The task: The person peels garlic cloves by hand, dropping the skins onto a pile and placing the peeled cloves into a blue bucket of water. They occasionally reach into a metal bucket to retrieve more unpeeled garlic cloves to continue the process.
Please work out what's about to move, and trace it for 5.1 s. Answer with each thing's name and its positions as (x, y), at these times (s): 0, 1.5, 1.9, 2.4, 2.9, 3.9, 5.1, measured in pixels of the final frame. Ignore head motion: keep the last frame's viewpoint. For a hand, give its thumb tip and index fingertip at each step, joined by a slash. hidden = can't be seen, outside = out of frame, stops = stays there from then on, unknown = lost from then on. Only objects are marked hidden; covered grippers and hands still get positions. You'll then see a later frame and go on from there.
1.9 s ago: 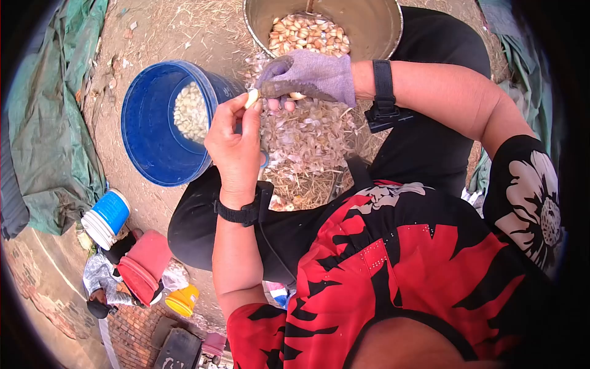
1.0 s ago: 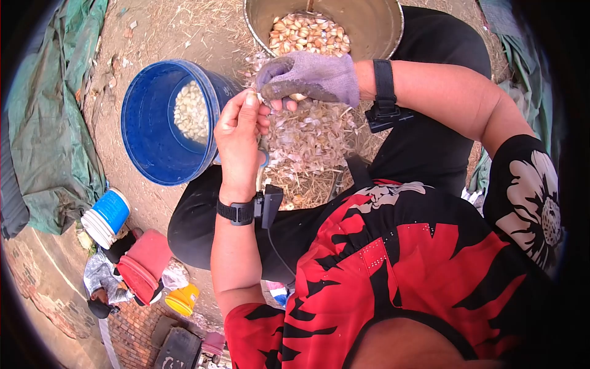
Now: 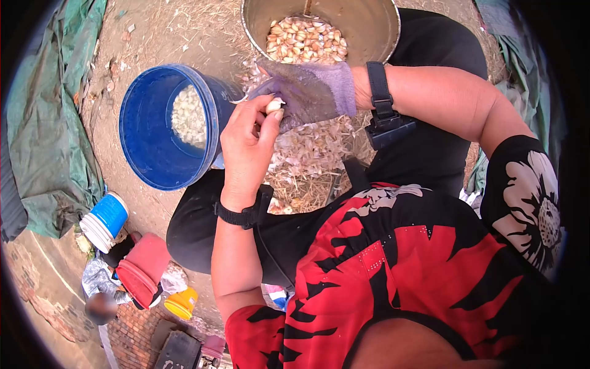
garlic clove: (274, 105) (260, 108) (248, 100) (224, 107) (256, 110) (245, 104) (180, 104)
garlic clove: hidden hidden (267, 88) (276, 105) hidden hidden (281, 105)
left hand: (279, 118)/(275, 103) (274, 117)/(261, 115) (246, 105)/(254, 96) (217, 111)/(221, 96) (256, 114)/(251, 102) (238, 108)/(235, 94) (182, 108)/(187, 103)
right hand: (271, 78)/(258, 101) (260, 103)/(268, 116) (275, 75)/(268, 99) (271, 94)/(270, 113) (266, 102)/(263, 108) (272, 99)/(275, 105) (264, 95)/(257, 111)

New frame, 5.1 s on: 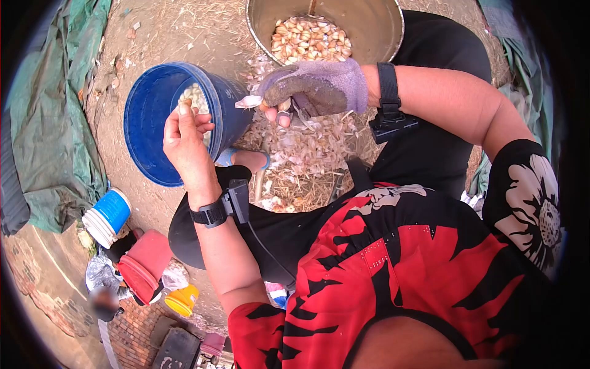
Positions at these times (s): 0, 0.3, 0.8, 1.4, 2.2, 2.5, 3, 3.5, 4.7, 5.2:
garlic clove: (284, 104) (270, 100) (250, 101) (260, 106) (244, 105) (240, 100) (252, 97) (208, 103) hidden hidden
left hand: (187, 106)/(192, 101) (245, 111)/(235, 95) (247, 111)/(246, 96) (256, 115)/(255, 101) (233, 107)/(239, 95) (230, 105)/(233, 94) (241, 107)/(240, 95) (201, 107)/(210, 95) (239, 93)/(228, 77) (251, 94)/(242, 79)
right hand: (268, 94)/(261, 109) (273, 66)/(252, 94) (273, 81)/(257, 99) (270, 98)/(271, 109) (267, 108)/(263, 113) (270, 99)/(266, 108) (263, 90)/(259, 100) (271, 121)/(270, 133) (273, 117)/(265, 125) (315, 38)/(322, 37)

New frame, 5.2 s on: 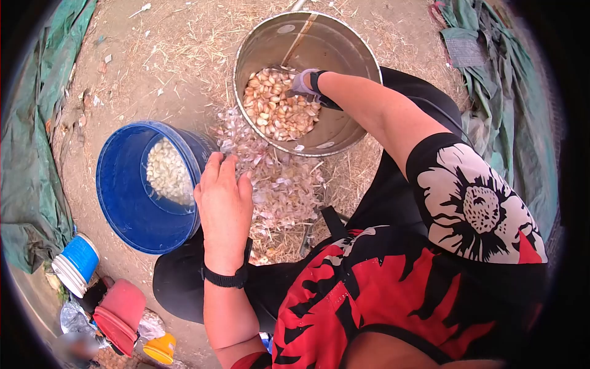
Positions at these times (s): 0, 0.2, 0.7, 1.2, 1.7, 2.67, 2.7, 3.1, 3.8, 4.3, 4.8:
handful of unpeeled garlic cloves: hidden hidden hidden hidden (282, 69) (279, 182) (279, 181) (282, 181) stops
garlic clove: hidden hidden hidden hidden hidden (250, 179) (245, 179) (233, 178) (229, 176) (243, 182) (249, 183)
left hand: (242, 177)/(232, 159) (241, 178)/(232, 161) (256, 184)/(247, 166) (253, 190)/(246, 173) (253, 188)/(245, 173) (248, 187)/(241, 170) (243, 187)/(236, 170) (236, 190)/(224, 167) (234, 182)/(221, 162) (249, 189)/(243, 171) (251, 189)/(247, 172)
right hand: (290, 97)/(296, 93) (293, 109)/(300, 99) (269, 119)/(282, 107) (265, 89)/(277, 84) (264, 57)/(265, 68) (254, 165)/(258, 188) (253, 164)/(259, 188) (260, 174)/(245, 181) (263, 163)/(249, 176) (262, 167)/(256, 177) (261, 172)/(257, 179)

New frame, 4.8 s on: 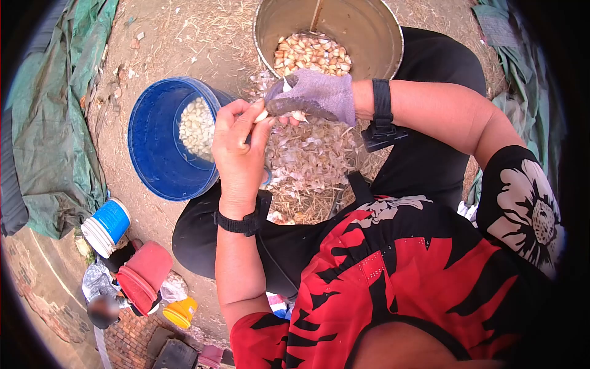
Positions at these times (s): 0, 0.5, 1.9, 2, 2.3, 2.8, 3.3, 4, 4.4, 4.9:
handful of unpeeled garlic cloves: (298, 115) (302, 123) (306, 121) (305, 120) (305, 110) (304, 122) (300, 117) (301, 128) (298, 119) (304, 115)
garlic clove: (262, 115) (242, 120) (248, 117) (250, 116) (255, 104) (227, 129) hidden hidden hidden hidden
garlic clove: hidden hidden hidden hidden hidden hidden (281, 108) (269, 116) (251, 118) (266, 114)
garlic clove: hidden hidden hidden hidden hidden hidden (291, 105) (292, 118) (286, 91) (295, 86)
left hand: (265, 122)/(260, 104) (245, 123)/(241, 112) (233, 120)/(231, 107) (238, 119)/(236, 106) (245, 112)/(245, 107) (204, 117)/(233, 106) (255, 122)/(244, 109) (274, 120)/(271, 117) (238, 118)/(246, 115) (254, 114)/(258, 114)
right hand: (273, 103)/(271, 113) (275, 115)/(270, 120) (283, 108)/(273, 125) (281, 107)/(271, 122) (276, 100)/(271, 109) (280, 120)/(266, 128) (276, 94)/(266, 120) (281, 110)/(275, 130) (272, 104)/(259, 113) (279, 103)/(269, 109)

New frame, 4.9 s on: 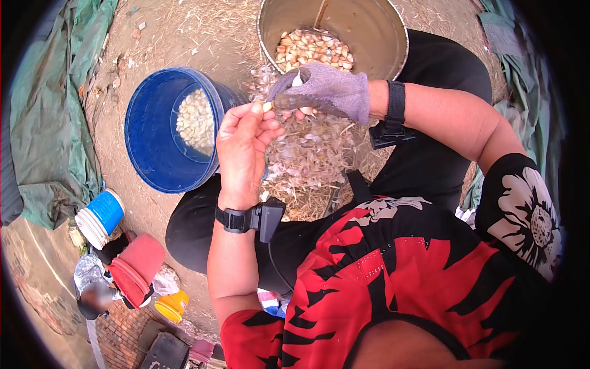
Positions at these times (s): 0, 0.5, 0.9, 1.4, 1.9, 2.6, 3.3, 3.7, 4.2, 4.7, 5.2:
handful of unpeeled garlic cloves: (306, 110) (300, 111) (300, 114) (304, 112) hidden hidden (305, 111) (303, 112) (298, 109) (298, 122) (300, 120)
garlic clove: (267, 107) (261, 105) (259, 107) (264, 112) (269, 115) (254, 109) (261, 107) (264, 110) (259, 103) hidden hidden
garlic clove: (298, 80) (291, 80) (290, 83) (292, 82) (292, 91) (293, 86) (293, 80) (292, 82) (289, 78) (284, 93) (287, 112)
left hand: (254, 107)/(259, 107) (252, 108)/(256, 106) (254, 108)/(258, 102) (263, 121)/(261, 117) (267, 124)/(265, 120) (248, 111)/(253, 106) unknown
right hand: (281, 97)/(270, 103) (279, 95)/(266, 106) (275, 106)/(265, 110) (276, 100)/(269, 103) (278, 111)/(273, 111) (277, 105)/(272, 105) (284, 113)/(267, 102) (277, 105)/(272, 106) (274, 101)/(264, 104) (268, 113)/(257, 112) (276, 132)/(256, 109)

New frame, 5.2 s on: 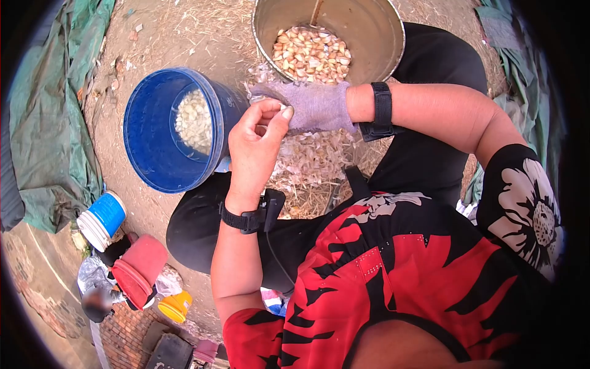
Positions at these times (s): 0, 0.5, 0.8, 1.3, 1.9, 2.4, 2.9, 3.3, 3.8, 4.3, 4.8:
handful of unpeeled garlic cloves: (296, 116) (298, 114) (298, 112) (298, 109) stops
garlic clove: (283, 108) (249, 110) (252, 108) (264, 112) (253, 102) (247, 107) (268, 114) (257, 112) (269, 111) (254, 112) (267, 141)
left hand: (286, 114)/(283, 108) (234, 107)/(243, 107) (240, 104)/(245, 100) (256, 106)/(252, 104) (261, 105)/(255, 96) (253, 113)/(246, 107) (270, 123)/(264, 113) (263, 120)/(252, 115) (272, 124)/(267, 113) (248, 116)/(252, 110) (243, 139)/(261, 120)
right hand: (273, 128)/(253, 106) (267, 110)/(256, 106) (268, 108)/(259, 106) (273, 113)/(268, 109) (270, 96)/(263, 104) (272, 96)/(264, 104) (274, 105)/(272, 113) (272, 101)/(265, 110) (274, 107)/(271, 111) (270, 99)/(270, 108) (269, 100)/(266, 104)

